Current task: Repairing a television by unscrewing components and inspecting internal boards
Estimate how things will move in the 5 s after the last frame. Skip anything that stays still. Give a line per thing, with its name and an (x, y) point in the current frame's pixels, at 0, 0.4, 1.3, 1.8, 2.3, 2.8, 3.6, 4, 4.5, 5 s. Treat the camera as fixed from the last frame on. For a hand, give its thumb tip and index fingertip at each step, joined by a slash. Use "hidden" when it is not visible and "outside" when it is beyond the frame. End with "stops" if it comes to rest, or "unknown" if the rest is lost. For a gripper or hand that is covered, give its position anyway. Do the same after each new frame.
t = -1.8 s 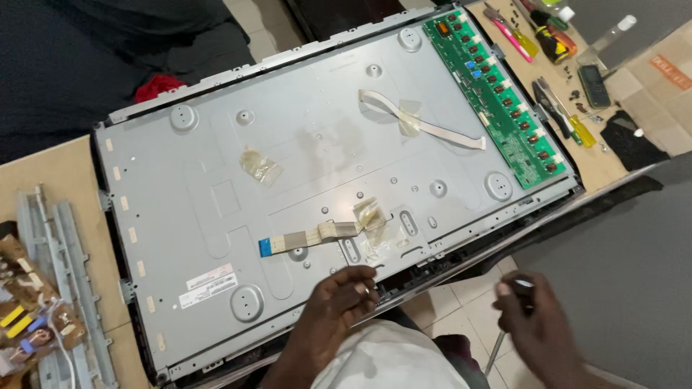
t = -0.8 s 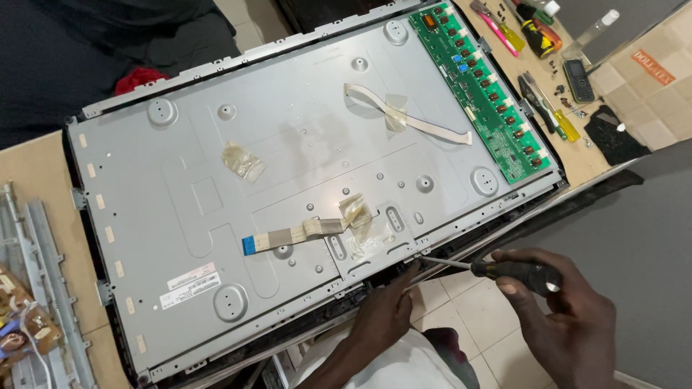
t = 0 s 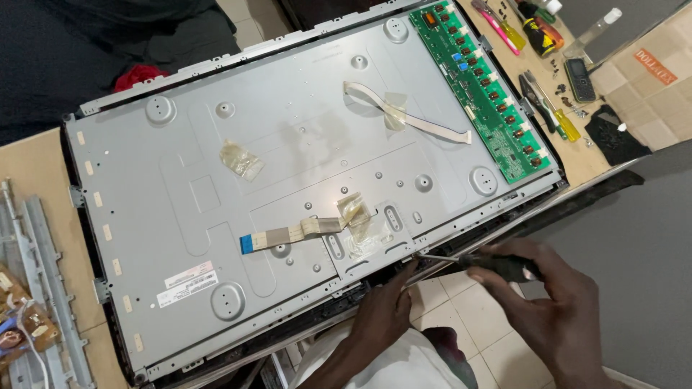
long screwdriver with black and yellow handle: (476, 263) (454, 255) (447, 255) (447, 256) (452, 250) (450, 243) (454, 248) (446, 243) (478, 247) (460, 277)
left hand: (405, 297)/(416, 258) (442, 275)/(436, 240) (451, 271)/(453, 251) (435, 264)/(445, 252) (427, 264)/(437, 251) (419, 262)/(436, 251) (420, 262)/(436, 253) (418, 261)/(435, 253) (313, 284)/(324, 264) (304, 314)/(298, 313)
right hand: (473, 275)/(493, 250) (441, 256)/(487, 251) (443, 257)/(480, 252) (468, 268)/(455, 247) (448, 265)/(489, 256) (439, 248)/(485, 246) (446, 261)/(473, 247) (452, 257)/(473, 245) (522, 253)/(527, 232) unknown

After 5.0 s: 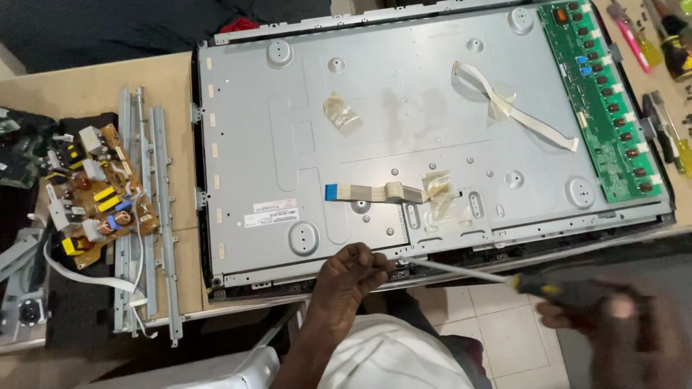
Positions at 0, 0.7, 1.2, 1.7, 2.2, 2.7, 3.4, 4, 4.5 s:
long screwdriver with black and yellow handle: (530, 273) (491, 310) (491, 308) (501, 312) (541, 314) (491, 276) (445, 274) (446, 260) (446, 249)
small silver screw: hidden (379, 270) (376, 267) (385, 273) (416, 274) (413, 261) (399, 258) hidden hidden
left hand: (373, 262)/(365, 261) (375, 268)/(368, 260) (371, 265)/(364, 257) (385, 277)/(376, 263) (403, 281)/(400, 259) (376, 266)/(373, 255) (411, 280)/(421, 255) (419, 256)/(439, 252) (417, 257)/(432, 257)

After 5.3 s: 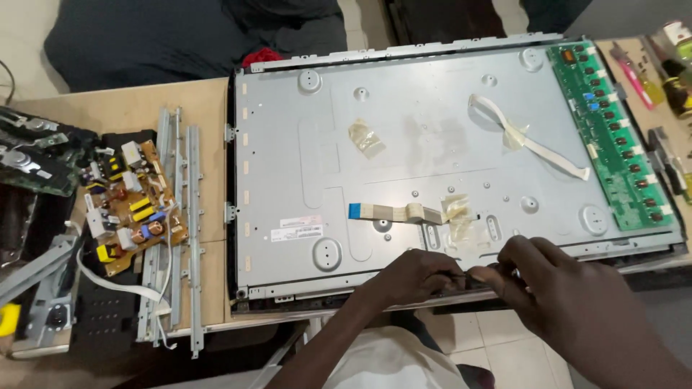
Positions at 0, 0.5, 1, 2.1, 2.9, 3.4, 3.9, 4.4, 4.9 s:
long screwdriver with black and yellow handle: (489, 271) (492, 281) (483, 273) (484, 273) (598, 307) (588, 210) (521, 194) (523, 198) (525, 201)
left hand: (443, 279)/(461, 280) (444, 279)/(462, 283) (447, 274)/(458, 277) (441, 273)/(459, 277) (506, 276)/(506, 274) (592, 189)/(576, 187) (525, 181)/(530, 186) (530, 187)/(532, 193) (531, 192)/(535, 198)
right hand: (486, 284)/(517, 275) (493, 302)/(520, 285) (510, 300)/(494, 261) (488, 292)/(487, 268) (664, 344)/(676, 327) (595, 247)/(601, 222) outside outside outside

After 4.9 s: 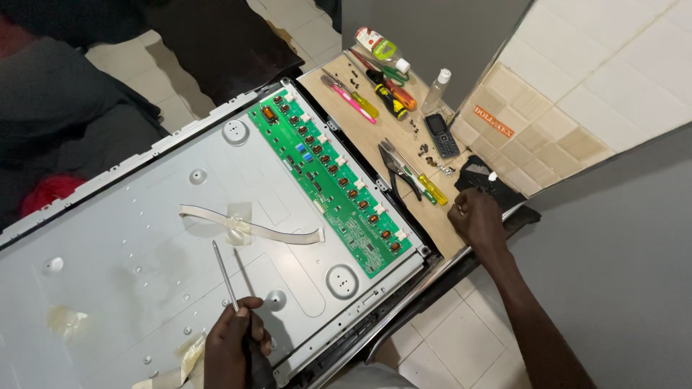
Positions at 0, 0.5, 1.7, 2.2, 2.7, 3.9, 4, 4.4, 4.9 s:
long screwdriver with black and yellow handle: (242, 322) (247, 322) (237, 305) (220, 346) outside outside outside outside outside
small silver screw: (458, 209) (465, 220) hidden (350, 286) hidden hidden hidden hidden hidden
right hand: (455, 212)/(456, 208) (475, 212)/(469, 207) (458, 151)/(467, 141) (351, 280)/(336, 279) (270, 332)/(261, 331) outside outside outside outside

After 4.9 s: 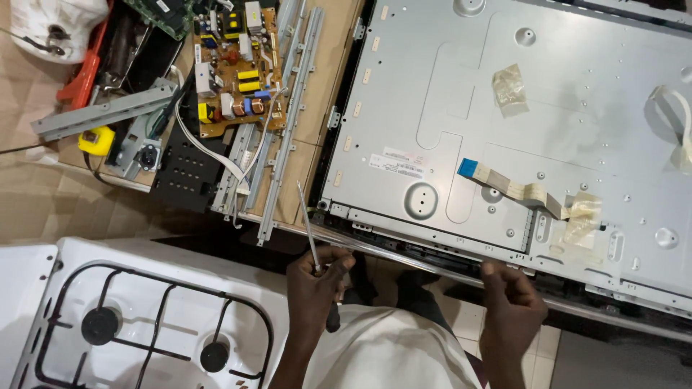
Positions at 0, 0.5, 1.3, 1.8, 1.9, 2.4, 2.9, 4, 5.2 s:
long screwdriver with black and yellow handle: (318, 266) (312, 260) (319, 245) (347, 242) (349, 244) (334, 245) (335, 247) (347, 241) (347, 245)
left hand: (352, 259)/(346, 257) (348, 254)/(341, 253) (350, 239)/(345, 238) (362, 231)/(365, 228) (362, 230)/(362, 228) (355, 228)/(356, 230) (356, 232)/(356, 233) (361, 233)/(364, 228) (360, 235)/(367, 228)
right hand: (487, 266)/(488, 269) (452, 256)/(454, 254) (447, 249)/(448, 253) (449, 250)/(454, 262) (450, 252)/(454, 257) (448, 255)/(454, 255) (452, 256)/(456, 254) (444, 260)/(448, 256) (461, 263)/(463, 257)

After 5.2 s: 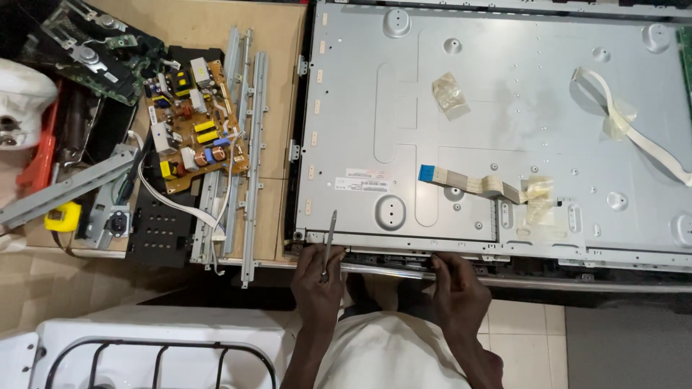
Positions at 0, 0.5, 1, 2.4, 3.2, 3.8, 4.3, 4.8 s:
long screwdriver with black and yellow handle: (325, 268) (326, 267) (325, 266) (327, 271) (347, 273) (572, 282) (561, 293) (559, 297)
left hand: (336, 255)/(341, 247) (335, 255)/(342, 247) (335, 255)/(342, 246) (340, 256)/(341, 246) (358, 259)/(383, 267) (415, 265)/(428, 263) (425, 259)/(431, 256) (425, 254)/(427, 258)
right hand: (438, 262)/(438, 256) (424, 255)/(431, 259) (423, 254)/(432, 259) (517, 173)/(504, 157) (495, 202)/(491, 186) (607, 316)/(578, 314) (598, 329)/(587, 315) (604, 320)/(637, 297)

